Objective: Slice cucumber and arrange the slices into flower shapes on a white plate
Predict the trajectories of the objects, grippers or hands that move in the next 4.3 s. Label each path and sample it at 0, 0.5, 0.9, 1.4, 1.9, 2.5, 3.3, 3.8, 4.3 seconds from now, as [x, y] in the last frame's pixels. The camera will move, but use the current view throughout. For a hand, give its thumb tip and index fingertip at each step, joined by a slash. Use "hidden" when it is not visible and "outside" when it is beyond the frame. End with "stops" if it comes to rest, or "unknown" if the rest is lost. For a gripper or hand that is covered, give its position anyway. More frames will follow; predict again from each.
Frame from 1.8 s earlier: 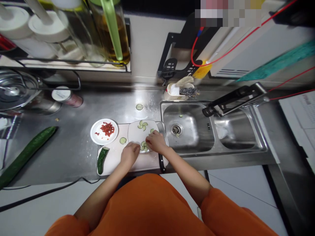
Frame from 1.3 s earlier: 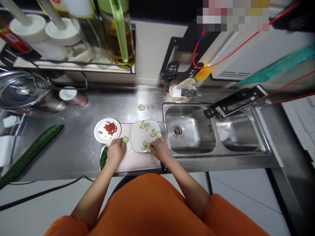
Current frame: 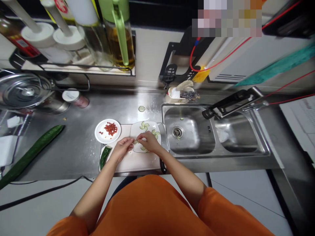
thin cucumber slice: hidden hidden hidden hidden hidden [125, 139] [125, 139] [126, 140] [133, 141]
left hand: [134, 138]/[134, 141] [136, 142]/[136, 138] [133, 139]/[133, 138] [132, 138]/[131, 135] [136, 144]/[136, 139] [138, 146]/[136, 138] [123, 143]/[122, 139] [124, 142]/[124, 140] [133, 143]/[132, 142]
right hand: [138, 139]/[137, 141] [141, 139]/[139, 140] [140, 134]/[138, 137] [138, 133]/[137, 135] [143, 138]/[140, 138] [142, 140]/[138, 137] [143, 142]/[141, 140] [143, 145]/[141, 143] [136, 141]/[134, 140]

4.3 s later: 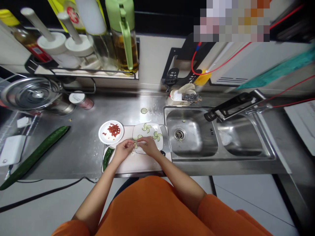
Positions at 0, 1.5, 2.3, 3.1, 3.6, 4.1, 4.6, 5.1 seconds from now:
small red chili piece: hidden hidden hidden hidden hidden hidden [129, 139] [139, 137]
left hand: [136, 144]/[134, 143] [135, 135]/[136, 133] [135, 134]/[136, 133] [136, 134]/[136, 132] [113, 137]/[112, 137] [111, 136]/[111, 136] [125, 139]/[125, 139] [137, 138]/[137, 140]
right hand: [138, 143]/[137, 141] [142, 138]/[141, 139] [142, 137]/[141, 138] [141, 137]/[140, 139] [145, 142]/[144, 143] [146, 145]/[145, 147] [146, 145]/[145, 146] [144, 141]/[141, 139]

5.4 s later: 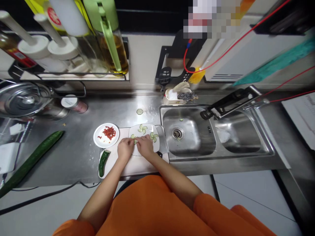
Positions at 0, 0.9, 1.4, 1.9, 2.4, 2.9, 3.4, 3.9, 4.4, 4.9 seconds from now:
left hand: [132, 140]/[133, 141] [131, 141]/[132, 140] [120, 142]/[120, 141] [110, 140]/[109, 140] [113, 140]/[113, 141] [140, 132]/[141, 133] [141, 130]/[142, 130] [140, 130]/[142, 130] [135, 132]/[136, 131] [108, 142]/[107, 141]
right hand: [138, 143]/[135, 139] [137, 142]/[134, 139] [139, 142]/[137, 138] [140, 146]/[138, 144] [143, 145]/[141, 144] [147, 140]/[146, 137] [145, 135]/[144, 129] [145, 134]/[143, 129] [147, 136]/[145, 130] [146, 146]/[144, 142]

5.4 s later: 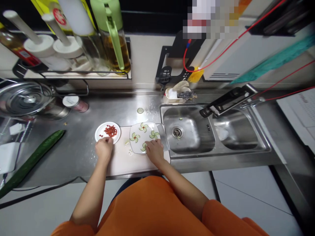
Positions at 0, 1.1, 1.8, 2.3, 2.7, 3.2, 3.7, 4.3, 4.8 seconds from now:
left hand: [111, 138]/[110, 139] [150, 137]/[150, 138] [154, 136]/[154, 139] [153, 137]/[153, 138] [140, 137]/[140, 137] [110, 139]/[110, 139] [108, 138]/[108, 140] [141, 146]/[142, 148] [144, 147]/[144, 150]
right hand: [147, 145]/[145, 143] [158, 143]/[156, 139] [157, 140]/[155, 135] [157, 139]/[155, 135] [159, 140]/[156, 135] [150, 146]/[148, 145] [150, 146]/[148, 145] [151, 147]/[149, 146] [148, 150]/[146, 147]

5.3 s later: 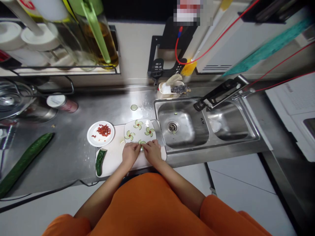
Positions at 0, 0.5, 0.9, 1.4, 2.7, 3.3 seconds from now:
left hand: [139, 145]/[140, 149] [139, 145]/[140, 148] [139, 145]/[140, 148] [132, 146]/[133, 146] [132, 147]/[130, 144] [131, 147]/[129, 145]
right hand: [144, 147]/[141, 145] [144, 147]/[142, 145] [144, 146]/[142, 144] [151, 144]/[149, 140] [158, 143]/[154, 139] [159, 143]/[155, 139]

